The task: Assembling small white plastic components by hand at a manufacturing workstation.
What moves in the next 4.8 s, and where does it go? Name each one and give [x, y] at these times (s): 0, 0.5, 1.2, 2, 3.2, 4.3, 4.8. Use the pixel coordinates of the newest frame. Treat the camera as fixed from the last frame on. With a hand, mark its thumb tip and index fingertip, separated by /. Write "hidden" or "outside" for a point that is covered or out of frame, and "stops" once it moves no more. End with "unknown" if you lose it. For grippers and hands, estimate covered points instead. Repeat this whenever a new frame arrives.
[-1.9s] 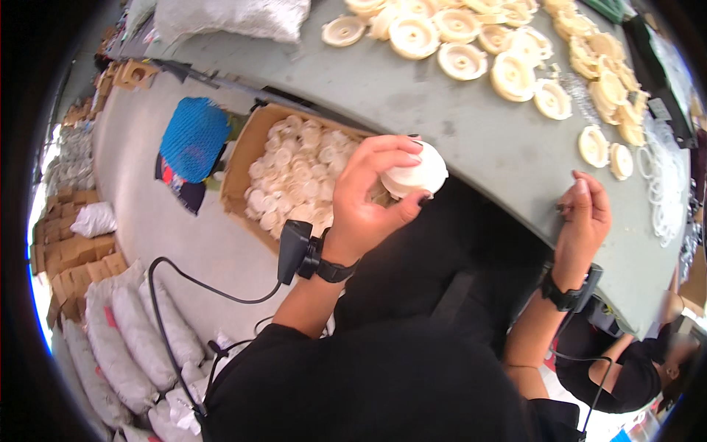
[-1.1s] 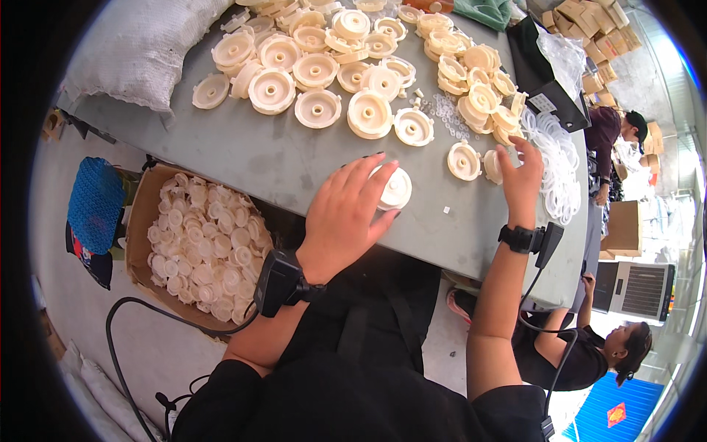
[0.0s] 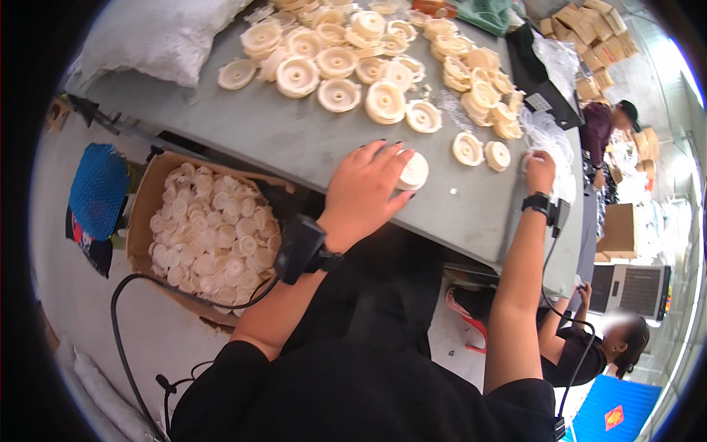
white round plastic cap assembly: [409, 170] [419, 168] [418, 168] [417, 161] [416, 149] hidden hidden
translucent white sealing ring: [530, 158] [534, 158] [438, 169] [414, 179] [415, 157] hidden hidden
cream plastic disc with center hole: [423, 116] [423, 116] [423, 116] [423, 116] [423, 116] [431, 119] [435, 168]
left hand: [409, 191]/[413, 151] [421, 190]/[423, 152] [416, 178]/[424, 161] [395, 169]/[401, 149] [398, 133]/[390, 139] [320, 198]/[321, 152] [432, 166]/[424, 145]
right hand: [533, 158]/[536, 157] [538, 151]/[542, 145] [452, 182]/[455, 177] [434, 174]/[435, 166] [434, 141]/[434, 145] [438, 140]/[442, 130] [464, 161]/[466, 159]

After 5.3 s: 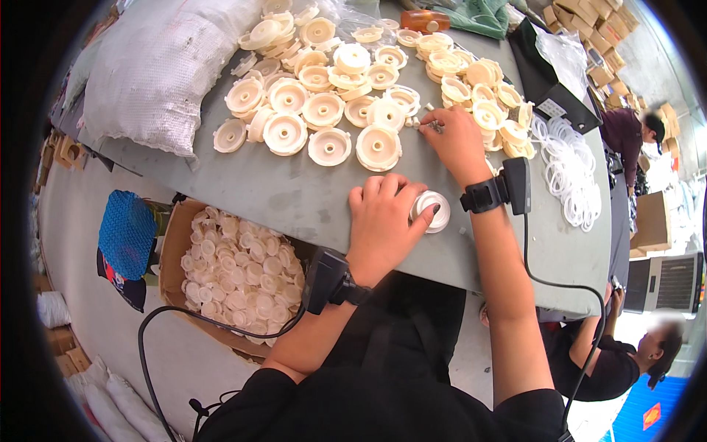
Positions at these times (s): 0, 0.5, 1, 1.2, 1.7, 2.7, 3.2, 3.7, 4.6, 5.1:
tangled bunch of small metal springs: [436, 126] [417, 159] [393, 178] [400, 177] [426, 181] [420, 192] [407, 195] [417, 199] [410, 209] [403, 202]
left hand: [430, 211]/[421, 190] [422, 184]/[411, 149] [409, 175]/[405, 167] [408, 174]/[402, 165] [408, 171]/[405, 159] [400, 179]/[402, 191] [385, 166]/[377, 209] [404, 185]/[396, 172] [400, 187]/[395, 169] [393, 185]/[391, 167]
right hand: [427, 129]/[431, 122] [444, 142]/[436, 144] [420, 182]/[416, 166] [420, 180]/[418, 162] [428, 180]/[426, 162] [422, 192]/[417, 174] [416, 190]/[411, 175] [418, 189]/[409, 171] [423, 183]/[408, 156] [411, 189]/[406, 166]

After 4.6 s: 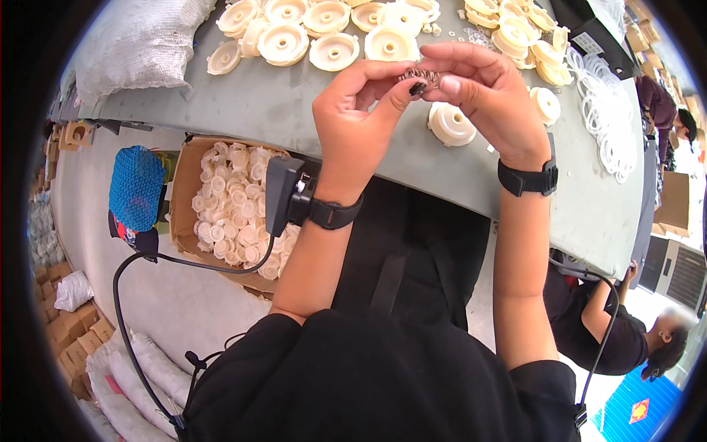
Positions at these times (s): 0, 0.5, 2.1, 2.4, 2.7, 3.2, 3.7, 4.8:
tangled bunch of small metal springs: [421, 78] [417, 74] [458, 61] [443, 62] [432, 63] [424, 62] [417, 71] [414, 68]
left hand: [415, 84]/[409, 66] [405, 80]/[403, 61] [445, 62]/[443, 60] [428, 45]/[435, 77] [414, 41]/[421, 83] [411, 42]/[412, 83] [405, 46]/[392, 87] [402, 50]/[387, 99]
right hand: [443, 78]/[424, 51] [429, 86]/[422, 61] [477, 61]/[470, 57] [461, 70]/[460, 56] [450, 76]/[449, 62] [437, 75]/[435, 62] [443, 79]/[442, 65] [454, 74]/[452, 62]

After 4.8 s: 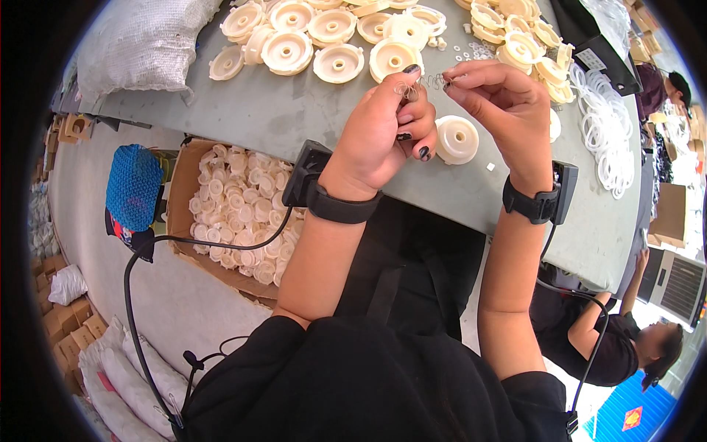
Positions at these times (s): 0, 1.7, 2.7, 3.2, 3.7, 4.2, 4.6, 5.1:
tangled bunch of small metal springs: [421, 86] [436, 98] [426, 93] [413, 98] [408, 101] [407, 93] [413, 94] [388, 81]
left hand: [410, 67]/[392, 117] [420, 86]/[396, 129] [409, 81]/[387, 125] [400, 76]/[384, 120] [398, 74]/[380, 120] [398, 74]/[375, 118] [406, 75]/[383, 118] [385, 63]/[371, 108]
right hand: [460, 93]/[459, 82] [467, 89]/[457, 103] [462, 92]/[449, 80] [451, 98]/[446, 78] [441, 104]/[444, 93] [446, 94]/[449, 85] [452, 94]/[456, 71] [465, 93]/[461, 87]

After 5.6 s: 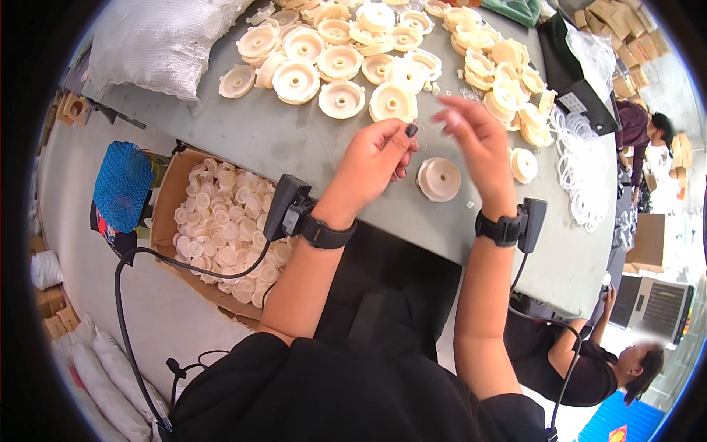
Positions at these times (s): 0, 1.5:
left hand: [410, 125]/[414, 147] [418, 137]/[429, 131]
right hand: [446, 117]/[442, 110] [476, 115]/[474, 103]

